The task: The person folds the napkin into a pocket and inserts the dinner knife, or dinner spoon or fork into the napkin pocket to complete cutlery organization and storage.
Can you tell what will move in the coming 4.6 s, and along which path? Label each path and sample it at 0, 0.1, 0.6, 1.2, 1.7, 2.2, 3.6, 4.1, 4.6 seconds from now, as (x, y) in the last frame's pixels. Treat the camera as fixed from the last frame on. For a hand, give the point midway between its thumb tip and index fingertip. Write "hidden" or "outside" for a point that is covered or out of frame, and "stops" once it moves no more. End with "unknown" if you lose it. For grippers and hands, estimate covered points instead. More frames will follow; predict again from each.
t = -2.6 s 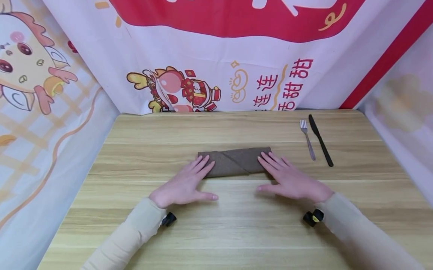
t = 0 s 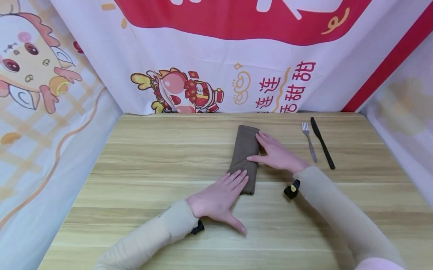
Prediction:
right hand: (249, 145) (246, 145) (241, 144) (254, 139) (275, 138) (295, 136) (305, 142) (303, 141) (302, 146)

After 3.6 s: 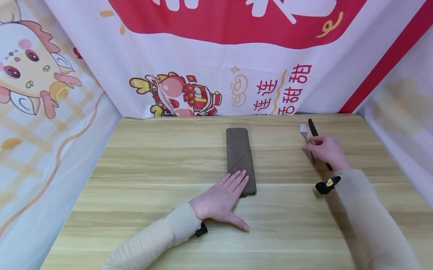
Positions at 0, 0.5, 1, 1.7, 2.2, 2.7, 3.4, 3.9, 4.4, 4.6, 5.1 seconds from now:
silver fork: (307, 143) (305, 143) (305, 144) (301, 146) (293, 140) (276, 139) (258, 148) (255, 151) (257, 154) (257, 153) (262, 147)
right hand: (302, 143) (300, 142) (300, 147) (297, 147) (288, 139) (273, 143) (254, 155) (250, 159) (254, 146) (255, 145) (262, 137)

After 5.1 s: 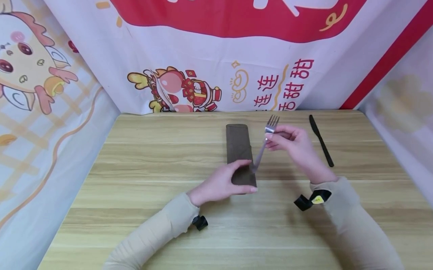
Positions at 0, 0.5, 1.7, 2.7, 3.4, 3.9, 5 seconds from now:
silver fork: (265, 144) (264, 145) (240, 138) (237, 143) (237, 145) (236, 151) (236, 157)
left hand: (250, 174) (248, 191) stops
right hand: (263, 134) (263, 134) (239, 127) (234, 134) (233, 136) (233, 140) (234, 144)

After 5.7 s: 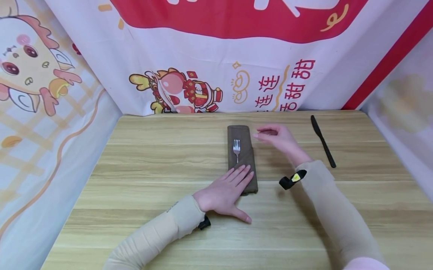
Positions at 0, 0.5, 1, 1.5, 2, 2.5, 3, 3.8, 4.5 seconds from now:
right hand: (253, 132) (275, 139) (305, 137) (322, 139) (323, 145) (319, 145) (319, 148) stops

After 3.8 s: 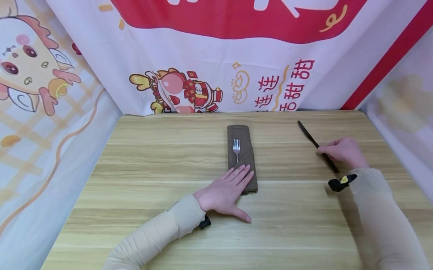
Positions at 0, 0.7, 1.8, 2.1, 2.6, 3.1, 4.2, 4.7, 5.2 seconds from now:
black dinner knife: (318, 146) (316, 146) (311, 136) (309, 133) (303, 132) (296, 132) (275, 136) (263, 140) (259, 140)
right hand: (316, 152) (316, 150) (306, 139) (304, 137) (300, 138) (292, 140) (271, 145) (259, 151) (255, 150)

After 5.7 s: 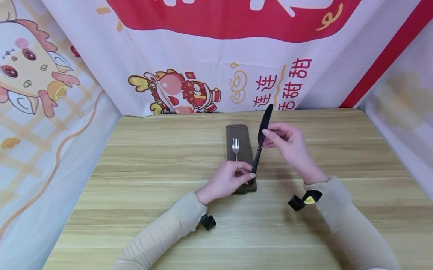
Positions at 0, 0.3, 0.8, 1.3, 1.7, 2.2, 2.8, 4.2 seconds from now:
black dinner knife: (260, 143) (264, 142) (274, 141) (276, 139) (273, 131) (262, 116) (252, 119) (247, 133)
left hand: (251, 174) (254, 173) (252, 183) (251, 192) unknown
right hand: (261, 131) (263, 130) (274, 128) (277, 125) (273, 117) (261, 103) (251, 105) (242, 119)

